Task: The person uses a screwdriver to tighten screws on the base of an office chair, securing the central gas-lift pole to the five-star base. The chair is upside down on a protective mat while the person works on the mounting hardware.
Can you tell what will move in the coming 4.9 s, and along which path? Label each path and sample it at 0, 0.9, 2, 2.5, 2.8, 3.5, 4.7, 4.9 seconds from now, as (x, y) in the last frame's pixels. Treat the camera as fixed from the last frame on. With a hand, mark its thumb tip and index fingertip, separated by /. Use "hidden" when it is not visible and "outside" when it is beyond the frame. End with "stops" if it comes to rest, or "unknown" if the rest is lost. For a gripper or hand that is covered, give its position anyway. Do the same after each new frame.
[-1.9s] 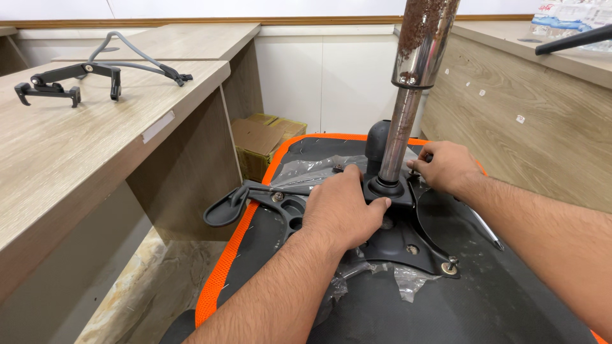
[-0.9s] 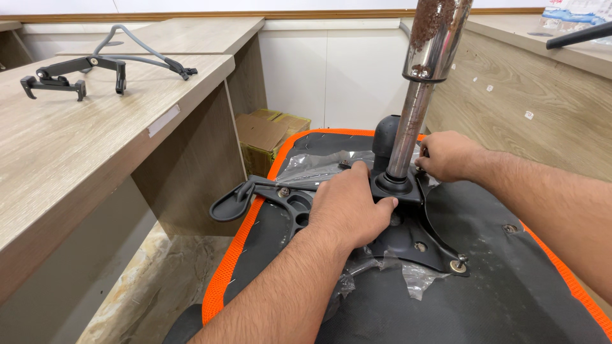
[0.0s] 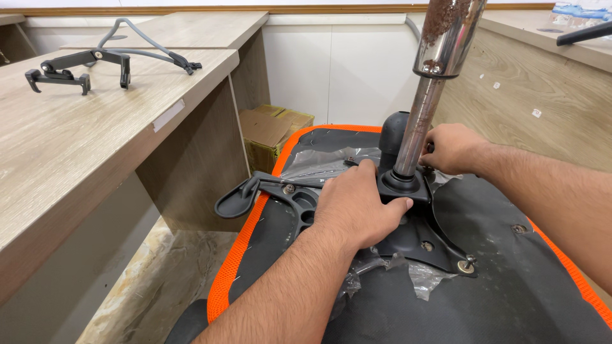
small dark screw: hidden (426, 167) hidden (427, 167) (425, 169) (426, 168) (419, 182) (420, 184)
left hand: (408, 204)/(371, 179) (407, 208)/(370, 178) (406, 213)/(369, 179) (404, 212)/(370, 178) (402, 214)/(369, 179) (400, 214)/(370, 181) (425, 195)/(410, 192) (423, 195)/(412, 190)
right hand: (422, 165)/(425, 159) (425, 161)/(428, 151) (429, 163)/(427, 152) (427, 162)/(438, 158) (432, 164)/(430, 160) (427, 163)/(428, 157) (427, 162)/(429, 175) (424, 165)/(424, 180)

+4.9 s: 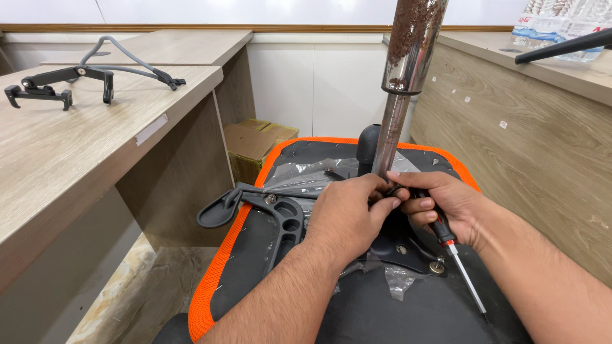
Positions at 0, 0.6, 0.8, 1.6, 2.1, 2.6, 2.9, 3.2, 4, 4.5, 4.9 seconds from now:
black and red screwdriver: (444, 231) (446, 235) (446, 236) (452, 221) (461, 199) (458, 200) (464, 202) (464, 201) (451, 192) (453, 189) (467, 194)
small dark screw: (393, 190) (385, 189) (385, 189) (382, 191) (402, 224) (402, 227) (408, 227) (407, 223) (396, 207) (397, 216) (389, 209)
left hand: (395, 200)/(386, 196) (380, 196)/(379, 193) (381, 197)/(379, 194) (382, 199)/(382, 189) (401, 224)/(399, 217) (401, 225)/(401, 219) (401, 228)/(402, 220) (402, 231)/(402, 224) (395, 215)/(393, 207) (397, 225)/(396, 218) (390, 216)/(389, 208)
right hand: (397, 173)/(398, 186) (400, 180)/(395, 187) (399, 183)/(395, 188) (427, 152)/(426, 164) (501, 162)/(495, 169) (500, 161)/(491, 169) (509, 169)/(501, 174) (510, 170)/(501, 174) (503, 172)/(470, 171) (508, 163)/(475, 169) (540, 171)/(495, 173)

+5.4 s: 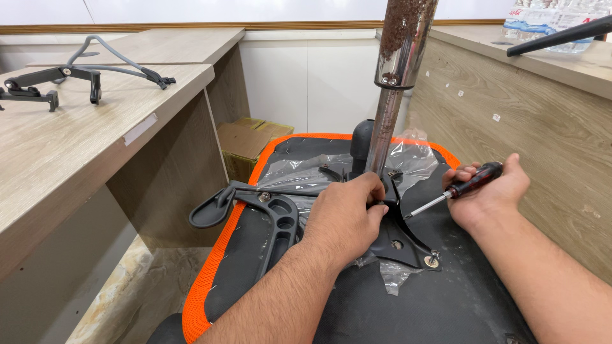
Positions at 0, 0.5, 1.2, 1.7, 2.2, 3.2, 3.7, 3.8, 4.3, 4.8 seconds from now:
black and red screwdriver: (459, 189) (469, 179) (466, 182) (471, 175) (402, 182) (397, 190) (399, 186) (401, 184) (400, 185) (403, 180)
small dark screw: (382, 203) hidden hidden hidden (366, 184) (370, 189) (368, 188) (368, 186) (368, 187) (372, 182)
left hand: (384, 208)/(379, 201) (385, 211)/(376, 205) (387, 210)/(375, 199) (386, 207)/(375, 193) (370, 189)/(366, 177) (370, 200)/(361, 184) (372, 198)/(362, 184) (373, 198)/(367, 184) (373, 194)/(367, 185) (373, 189)/(377, 176)
right hand: (522, 155)/(484, 166) (534, 149)/(510, 155) (522, 145)/(501, 149) (489, 113)/(494, 131) (372, 191)/(381, 181) (378, 200)/(374, 188) (375, 197)/(378, 190) (377, 194)/(380, 190) (377, 191)/(378, 186) (380, 187)/(382, 184)

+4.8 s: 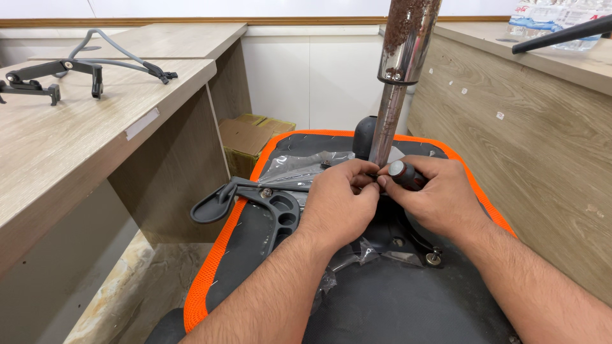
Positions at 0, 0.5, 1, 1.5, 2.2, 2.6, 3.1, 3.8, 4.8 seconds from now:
black and red screwdriver: (406, 175) (417, 168) (481, 171) (464, 191) (458, 173) (450, 171) (460, 170) (470, 165) (462, 170)
small dark screw: (375, 177) (376, 175) (389, 199) (405, 224) hidden hidden hidden hidden hidden
left hand: (376, 184)/(380, 171) (372, 183)/(375, 171) (389, 208)/(387, 194) (406, 232)/(402, 221) (408, 247)/(388, 233) (410, 247)/(410, 238) (414, 252)/(411, 244) (442, 263)/(428, 245) (444, 252)/(433, 243)
right hand: (383, 182)/(384, 179) (388, 169)/(401, 172) (547, 112)/(504, 138) (505, 140)/(473, 160) (512, 112)/(469, 138) (481, 105)/(446, 135) (500, 97)/(457, 127) (523, 96)/(470, 123) (500, 118)/(454, 123)

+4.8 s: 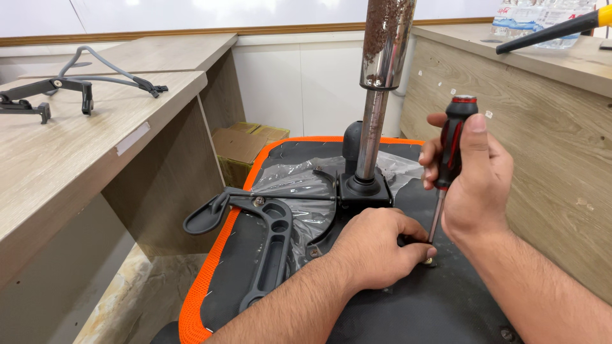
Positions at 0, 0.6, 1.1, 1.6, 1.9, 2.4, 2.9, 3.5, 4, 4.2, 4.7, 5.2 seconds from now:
black and red screwdriver: (447, 172) (437, 169) (439, 170) (448, 171) (455, 171) (452, 164) (450, 165) (451, 166) (445, 169) (441, 169) (446, 167) (432, 165)
right hand: (479, 120)/(437, 127) (427, 150)/(432, 148) (444, 148)/(432, 153) (457, 147)/(437, 149) (453, 146)/(447, 150) (440, 148)/(445, 151) (441, 152)/(443, 148) (441, 149)/(438, 150) (444, 149)/(439, 151) (439, 148)/(428, 155) (442, 147)/(432, 154) (422, 154)/(433, 150)

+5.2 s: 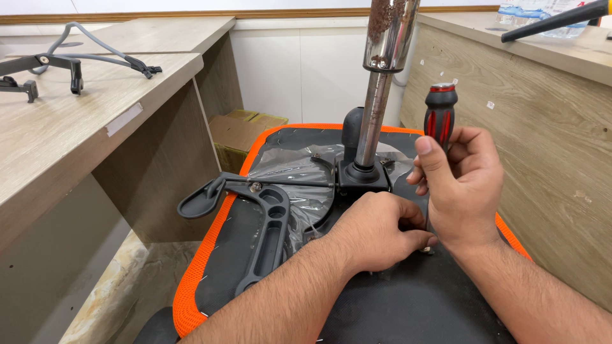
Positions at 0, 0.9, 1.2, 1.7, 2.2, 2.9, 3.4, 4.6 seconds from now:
black and red screwdriver: (436, 153) (442, 158) (442, 163) (449, 163) (428, 164) (440, 164) (444, 160) (425, 162)
left hand: (431, 243)/(420, 237) (431, 246)/(419, 239) (431, 246)/(419, 237) (431, 246)/(420, 238) (434, 243)/(420, 242) (429, 248)/(423, 237) (433, 247)/(426, 236) (377, 106)/(372, 136)
right hand: (426, 140)/(437, 138) (441, 137)/(441, 135) (461, 135)/(440, 133) (478, 129)/(445, 125) (439, 108)/(418, 96) (442, 109)/(433, 95) (442, 102)/(437, 129) (415, 112)/(408, 137)

